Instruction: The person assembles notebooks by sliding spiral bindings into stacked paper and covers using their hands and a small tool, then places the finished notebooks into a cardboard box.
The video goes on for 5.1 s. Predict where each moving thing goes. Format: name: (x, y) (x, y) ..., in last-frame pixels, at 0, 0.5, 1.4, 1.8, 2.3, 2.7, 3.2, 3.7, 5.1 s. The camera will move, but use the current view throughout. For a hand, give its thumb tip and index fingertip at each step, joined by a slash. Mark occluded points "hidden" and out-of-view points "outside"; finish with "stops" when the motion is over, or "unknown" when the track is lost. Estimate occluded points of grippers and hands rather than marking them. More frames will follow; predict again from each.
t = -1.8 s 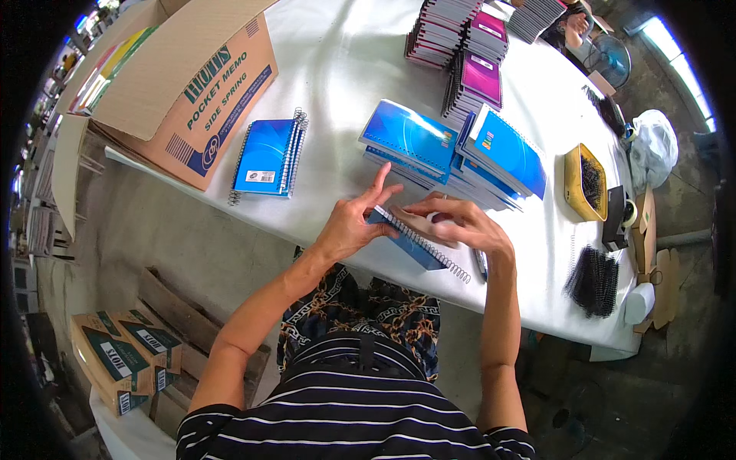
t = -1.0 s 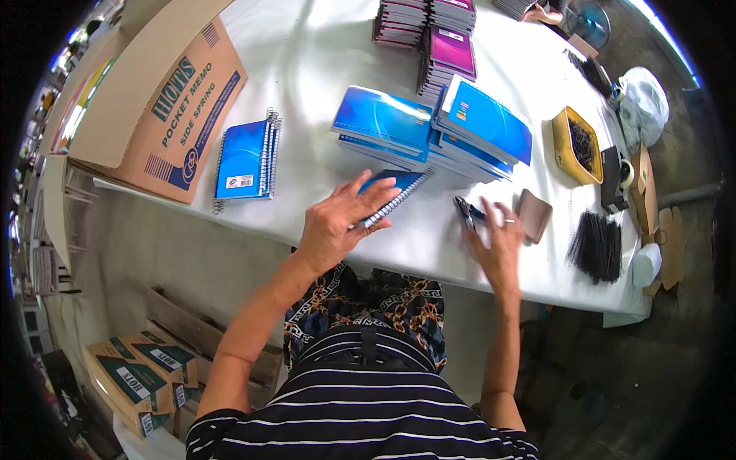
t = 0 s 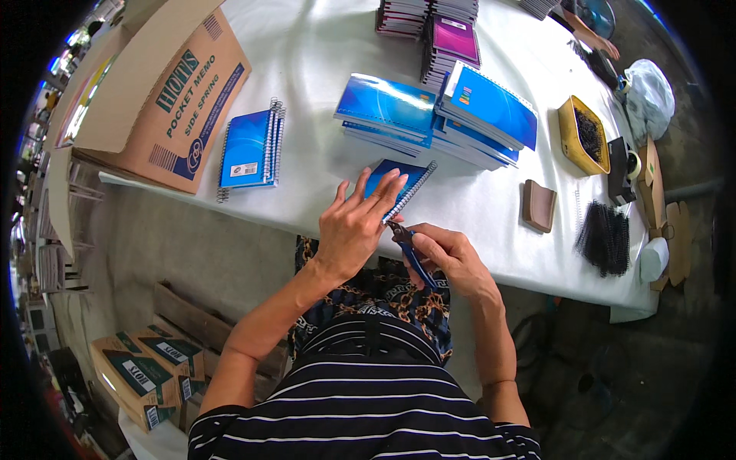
blue spiral notebook: (397, 184) (318, 181) (245, 146) stops
blue spiral notebook: (388, 106) (388, 106) (386, 105) (405, 148) (396, 211) (387, 210) (386, 213) (378, 210) (389, 209)
blue-handled cutting pliers: (411, 250) (478, 202) stops
left hand: (393, 216)/(403, 175) (256, 180)/(290, 132) (276, 145)/(268, 107) (412, 207)/(398, 150) (367, 223)/(386, 183) (396, 220)/(368, 140) (417, 229)/(441, 192) (413, 226)/(433, 183) (420, 223)/(440, 195)
right hand: (414, 239)/(400, 243) (353, 213)/(343, 170) (395, 134)/(393, 113) (422, 178)/(425, 159) (408, 227)/(422, 197) (393, 220)/(402, 206) (579, 209)/(588, 213) (465, 219)/(463, 203) (445, 216)/(445, 210)

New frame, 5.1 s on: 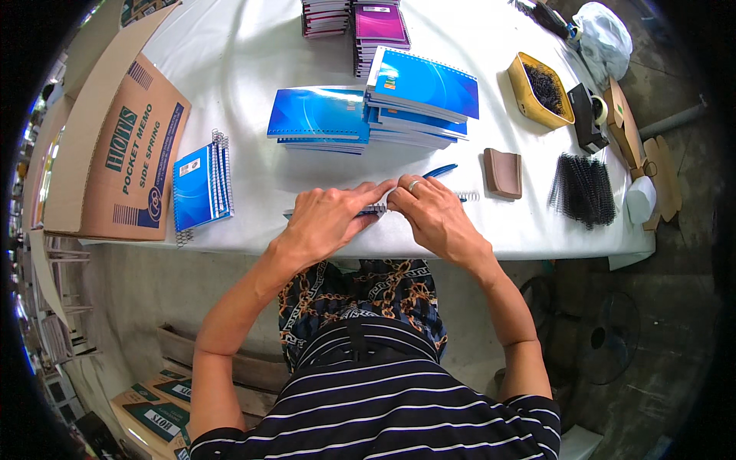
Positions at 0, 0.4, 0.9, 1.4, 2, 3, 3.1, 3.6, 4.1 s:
blue spiral notebook: (339, 213) (335, 224) (336, 223) (335, 213) (338, 212) (341, 212) (338, 214) (340, 197) (320, 178)
brown leather pad: (503, 172) (496, 173) (401, 219) (384, 211) (380, 198) (346, 188) (374, 196) (502, 177) (502, 177)
blue-handled cutting pliers: (437, 175) (437, 175) (437, 175) (437, 175) (437, 175) (437, 175) (437, 175) (437, 175) (348, 232)
black spiral coil: (423, 202) (407, 249) (408, 236) (394, 229) (381, 219) (350, 208) (347, 210) (348, 183) (332, 182)
left hand: (374, 219)/(389, 186) (365, 246)/(388, 224) (347, 236)/(357, 192) (351, 227)/(352, 182) (340, 218)/(329, 139) (336, 213)/(307, 146) (328, 215)/(316, 159) (331, 208)/(334, 173) (331, 209)/(326, 162)
right hand: (397, 206)/(395, 200) (501, 195)/(494, 166) (404, 227)/(375, 209) (396, 216)/(367, 198) (411, 194)/(361, 189) (343, 192)/(333, 176) (375, 205)/(355, 177) (429, 203)/(419, 168) (349, 240)/(351, 212)

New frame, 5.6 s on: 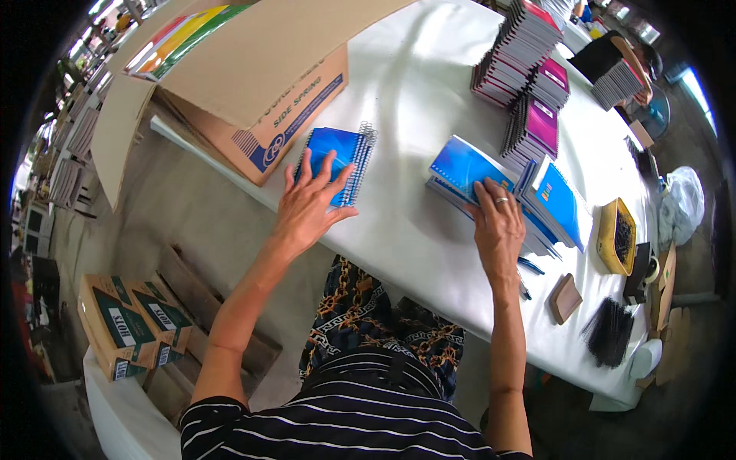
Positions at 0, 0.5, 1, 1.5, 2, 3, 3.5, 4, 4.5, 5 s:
blue spiral notebook: (471, 170) (495, 165) (499, 138) (466, 159) (516, 151) (468, 282) (470, 282) (474, 273) (466, 268) (466, 270)
left hand: (350, 213)/(355, 165) (486, 267)/(481, 200) (450, 223)/(418, 158) (423, 166)/(413, 142) (487, 232)/(486, 157) (449, 277)/(463, 251) (460, 276)/(466, 249) (451, 264)/(456, 228) (423, 256)/(444, 215) (424, 263)/(440, 227)
right hand: (473, 206)/(480, 185) (503, 201)/(511, 190) (497, 192)/(509, 168) (473, 192)/(473, 171) (532, 168)/(533, 167) (490, 275)/(492, 255) (491, 275)/(490, 255) (489, 268)/(493, 250) (476, 264)/(505, 252) (483, 265)/(509, 252)

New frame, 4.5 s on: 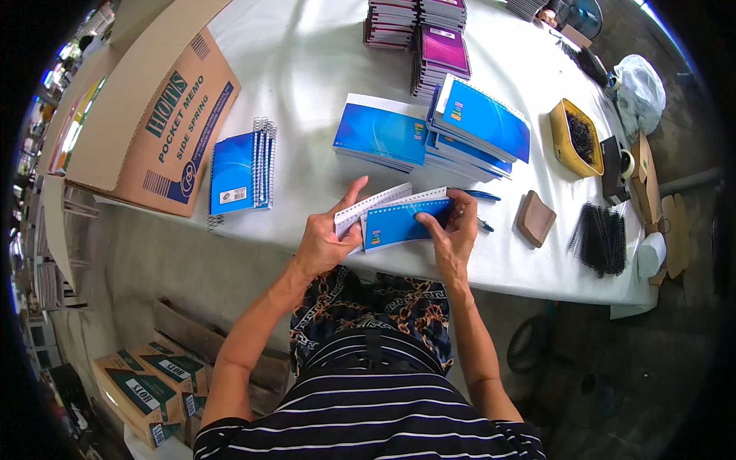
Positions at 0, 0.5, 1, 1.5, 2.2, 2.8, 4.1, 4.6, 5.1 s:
blue spiral notebook: (405, 222) (405, 224) (404, 227) (405, 235) (404, 232) (403, 233) (409, 241) (427, 212) (417, 246)
white punched pages: (368, 208) (372, 211) (375, 219) (380, 230) (381, 223) (382, 224) (379, 222) (360, 203) (361, 192)
left hand: (355, 225)/(359, 177) (358, 232)/(361, 190) (358, 237)/(375, 212) (361, 244)/(384, 212) (364, 242)/(377, 200) (363, 245)/(378, 202) (361, 242)/(374, 202) (355, 198)/(329, 144) (399, 255)/(374, 189)
right hand: (416, 215)/(445, 192) (422, 213)/(448, 190) (422, 219)/(444, 191) (419, 230)/(443, 193) (415, 225)/(446, 198) (416, 225)/(445, 191) (432, 236)/(451, 212) (448, 213)/(457, 206) (421, 252)/(437, 236)

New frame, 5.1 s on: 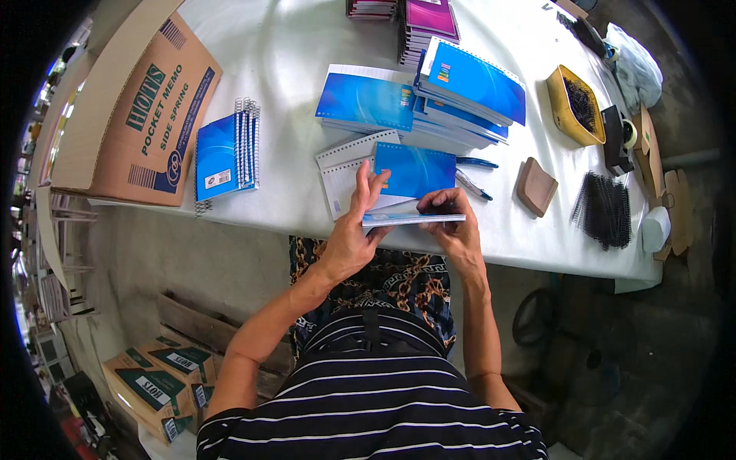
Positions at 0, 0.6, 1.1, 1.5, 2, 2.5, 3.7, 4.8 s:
blue spiral notebook: (412, 219) (387, 207) (395, 205) (388, 208) (386, 208) (388, 204) (384, 220) (391, 213)
brown leather pad: (536, 187) (536, 187) (536, 187) (536, 187) (536, 187) (536, 187) (536, 187) (430, 204)
black spiral coil: hidden hidden hidden hidden (577, 197) (468, 207) (449, 247) (456, 226)
left hand: (394, 229)/(362, 160) (373, 209)/(331, 142) (411, 220)/(401, 154) (419, 215)/(425, 167) (418, 215)/(424, 168) (417, 210)/(436, 171) (416, 240)/(436, 204) (392, 222)/(419, 160)
right hand: (416, 224)/(433, 207) (391, 213)/(409, 199) (391, 216)/(409, 205) (581, 176)/(585, 180) (576, 181)/(584, 177) (453, 212)/(451, 194) (476, 229)/(475, 198) (477, 216)/(429, 195)

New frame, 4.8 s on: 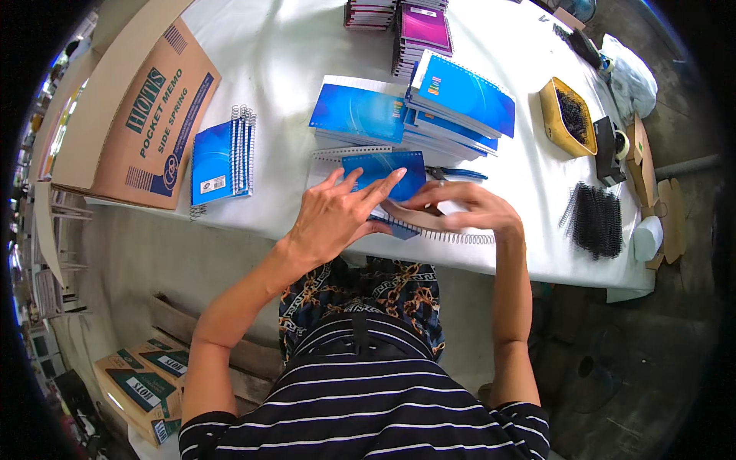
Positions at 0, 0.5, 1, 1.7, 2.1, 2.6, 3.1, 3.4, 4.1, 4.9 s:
blue spiral notebook: (379, 223) (382, 222) (380, 218) (376, 214) (376, 222) (381, 214) (377, 162) (363, 161) (326, 166) (203, 144)
brown leather pad: (416, 215) (399, 207) (395, 195) (504, 184) (511, 195) stops
blue-handled cutting pliers: (453, 176) (453, 176) (453, 176) (453, 176) (453, 176) (447, 175) (378, 225) (368, 224) (431, 212) (444, 199)
black spiral coil: (443, 236) (408, 228) (395, 216) (388, 203) (383, 217) (381, 204) (381, 164) (364, 166) (336, 173) (200, 147)
left hand: (381, 231)/(408, 171) (371, 222)/(372, 146) (368, 220)/(339, 144) (358, 222)/(368, 179) (355, 229)/(352, 167) (364, 225)/(370, 188) (357, 196)/(367, 146) (345, 199)/(349, 142) (307, 193)/(318, 144) (169, 152)/(170, 122)
right hand: (463, 226)/(417, 206) (428, 211)/(405, 201) (417, 196)/(392, 191) (511, 198)/(511, 178) (447, 195)/(447, 163) (462, 194)/(456, 163) (377, 240)/(376, 201) (377, 237)/(369, 204) (427, 211)/(419, 196) (235, 167)/(215, 142)

